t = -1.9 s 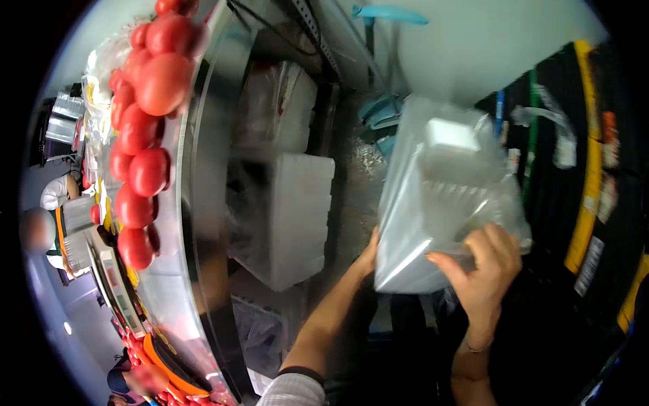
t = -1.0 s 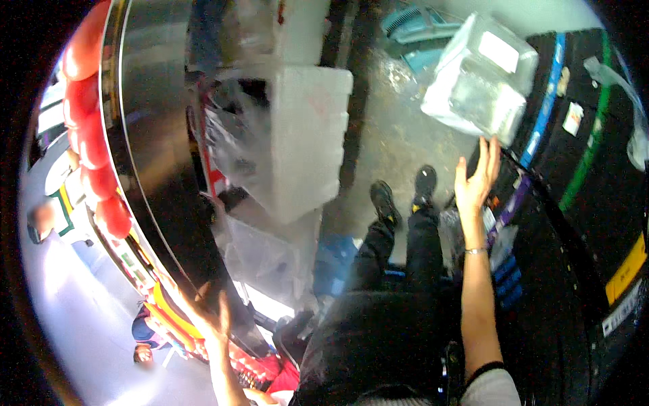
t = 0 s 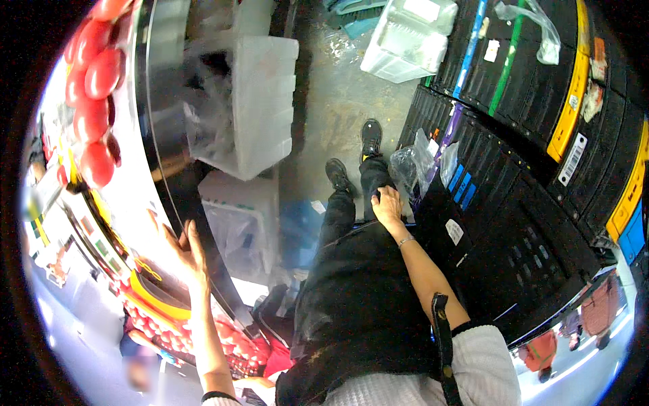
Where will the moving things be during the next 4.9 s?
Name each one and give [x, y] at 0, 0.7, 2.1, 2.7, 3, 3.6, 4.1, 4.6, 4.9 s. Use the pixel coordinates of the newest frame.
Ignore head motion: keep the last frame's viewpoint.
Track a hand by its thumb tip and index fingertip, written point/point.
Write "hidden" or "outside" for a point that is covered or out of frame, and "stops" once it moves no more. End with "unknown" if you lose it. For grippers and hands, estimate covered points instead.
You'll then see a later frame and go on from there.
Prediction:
red tomato: [96, 164] [96, 164] [109, 137] [133, 132] [123, 125] [122, 69] [107, 84] stops
red tomato: hidden hidden outside outside [137, 11] [110, 7] hidden hidden hidden
left hand: [189, 222]/[159, 212] [196, 215]/[167, 203] [133, 125]/[110, 113] [111, 114]/[141, 88] [103, 107]/[130, 81] [120, 64]/[110, 82] [113, 94]/[107, 109] [89, 203]/[107, 170] [84, 179]/[96, 154]

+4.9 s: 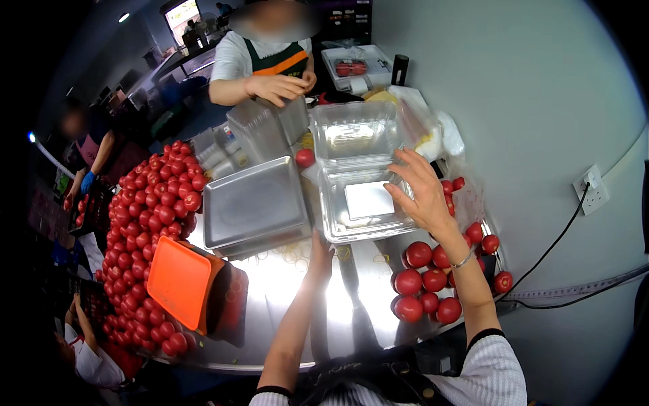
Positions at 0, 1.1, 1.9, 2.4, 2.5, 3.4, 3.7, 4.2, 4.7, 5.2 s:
stack of open clear clamshell containers: [360, 173] [390, 169] [400, 176] [395, 176] [395, 176] [376, 186] [386, 199] [321, 285] hidden hidden
left hand: [318, 231]/[325, 228] [318, 201]/[342, 203] [335, 174]/[335, 160] [341, 187]/[343, 177] [339, 190]/[341, 177] [333, 225]/[334, 224] [279, 301]/[284, 291] outside outside outside
right hand: [386, 192]/[394, 170] [344, 195]/[350, 153] [407, 213]/[426, 202] [409, 215]/[428, 203] [409, 213]/[427, 203] [392, 182]/[396, 182] [407, 167]/[407, 163] [244, 341]/[240, 340] [224, 386]/[224, 374] [230, 383]/[230, 378]

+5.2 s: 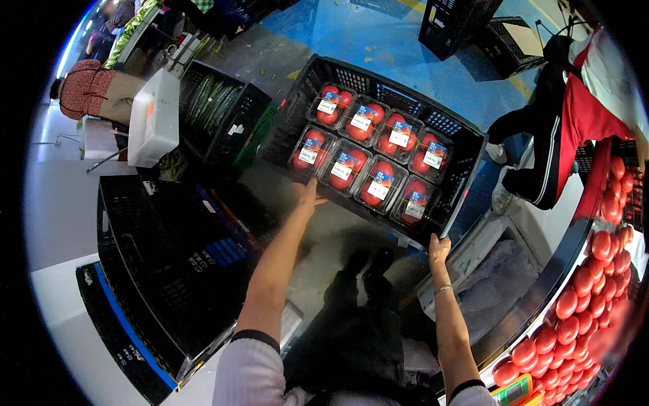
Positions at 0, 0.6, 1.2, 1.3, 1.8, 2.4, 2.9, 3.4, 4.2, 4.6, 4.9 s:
black crate of packed tomatoes: [373, 154] [369, 147] [375, 125] [378, 116] [364, 121] [359, 119] stops
left hand: [317, 177]/[294, 181] [338, 187]/[310, 188] [326, 162]/[303, 154] [350, 158]/[320, 149] [348, 276]/[334, 257] [326, 330]/[320, 321] [313, 275]/[307, 270] [340, 273]/[338, 269] [174, 294]/[141, 284] [178, 294]/[148, 284] [200, 356]/[174, 342]
right hand: [433, 232]/[436, 235] [430, 232]/[430, 236] [397, 236]/[404, 234] [398, 223]/[407, 221] [414, 194]/[406, 191] [383, 260]/[383, 255] [394, 246]/[394, 247] [409, 230]/[408, 233] [391, 258]/[392, 260] [375, 252]/[376, 259] [224, 266]/[241, 250]

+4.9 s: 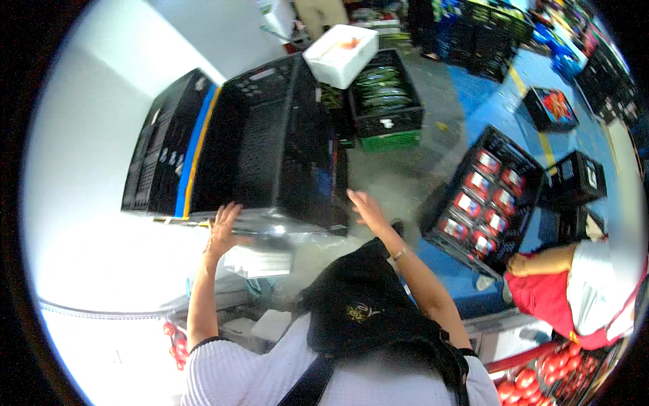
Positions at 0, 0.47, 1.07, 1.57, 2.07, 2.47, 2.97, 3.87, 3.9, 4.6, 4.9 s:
black crate of packed tomatoes: [485, 201] [485, 201] [495, 187] [493, 186] [514, 168] [522, 167] [526, 173] [506, 171] [506, 171] [514, 168] [525, 167]
empty black crate with white label: [574, 181] [574, 181] [574, 181] [574, 181] [574, 181] [574, 181] [574, 181] [581, 197] [581, 200] [563, 236] [560, 240]
left hand: [245, 235]/[235, 207] [227, 263]/[220, 247] [429, 230]/[409, 217] [430, 219]/[425, 213] [454, 182]/[452, 179] [461, 180]/[457, 172] [450, 171]/[452, 166] [446, 180]/[443, 174] [446, 180]/[442, 174] [454, 163]/[450, 158] [469, 151]/[469, 150]
right hand: [348, 197]/[355, 197] [260, 221]/[277, 196] [485, 259]/[480, 268] [469, 254]/[466, 255] [491, 225]/[488, 228] [503, 227]/[502, 232] [504, 221]/[496, 227] [567, 229]/[576, 218] [567, 233]/[576, 223] [550, 257]/[561, 247] [506, 222]/[503, 229]

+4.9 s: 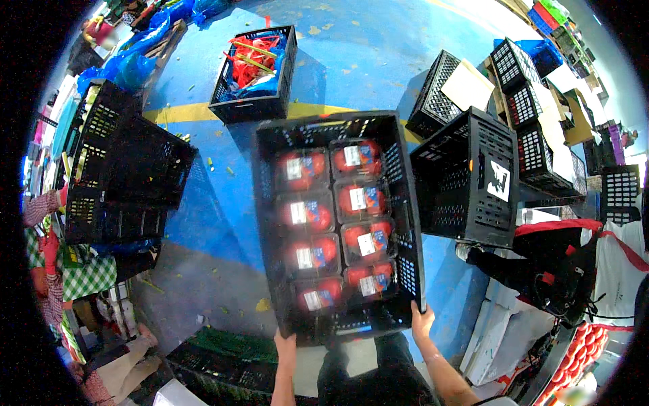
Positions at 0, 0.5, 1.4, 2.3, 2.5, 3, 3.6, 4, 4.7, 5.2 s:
black crate of packed tomatoes: [337, 225] [354, 140] [386, 23] outside [437, 1] [464, 8] [493, 14] hidden hidden hidden
left hand: [292, 331]/[289, 322] [263, 214]/[263, 203] [314, 45]/[315, 43] [393, 5]/[378, 3] [406, 2]/outside [436, 11]/[426, 5] [467, 14]/[466, 14] [440, 22]/[445, 33] [402, 54]/[402, 63] [381, 141]/[378, 145]
right hand: [410, 304]/[415, 302] [396, 239]/[400, 240] [410, 72]/[414, 74] [431, 22]/[436, 24] [434, 20]/[440, 24] [453, 17]/[459, 21] [433, 14]/[430, 19] [375, 1]/[354, 10] unknown

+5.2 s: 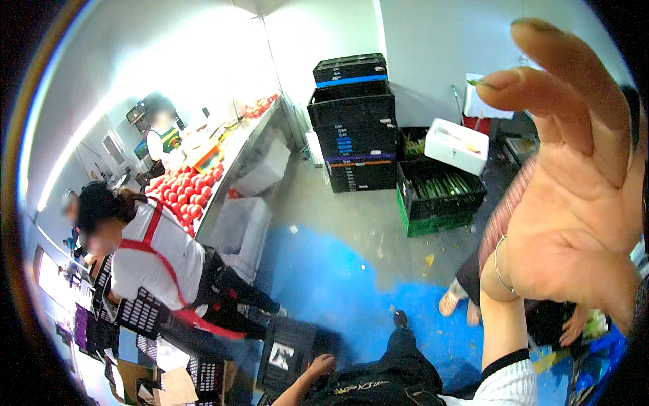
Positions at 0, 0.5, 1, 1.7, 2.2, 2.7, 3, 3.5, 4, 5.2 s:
labelled clear box of tomatoes: hidden hidden hidden hidden hidden hidden hidden hidden [201, 123] [243, 104]
left hand: [334, 356]/[335, 357] [310, 315]/[312, 319] [273, 241]/[274, 245] [216, 126]/[215, 128] [208, 134]/[208, 135] [206, 136]/[206, 138] [207, 137]/[206, 139] [209, 134]/[209, 137] [200, 123]/[198, 126] [239, 107]/[241, 112]
right hand: [528, 314]/[574, 88] [305, 82]/[290, 46] [290, 152]/[290, 153] [251, 130]/[252, 132] [247, 133]/[249, 134] [244, 130]/[246, 131] [251, 130]/[253, 129] [253, 128]/[255, 127] [255, 130]/[257, 129] [242, 97]/[240, 102]

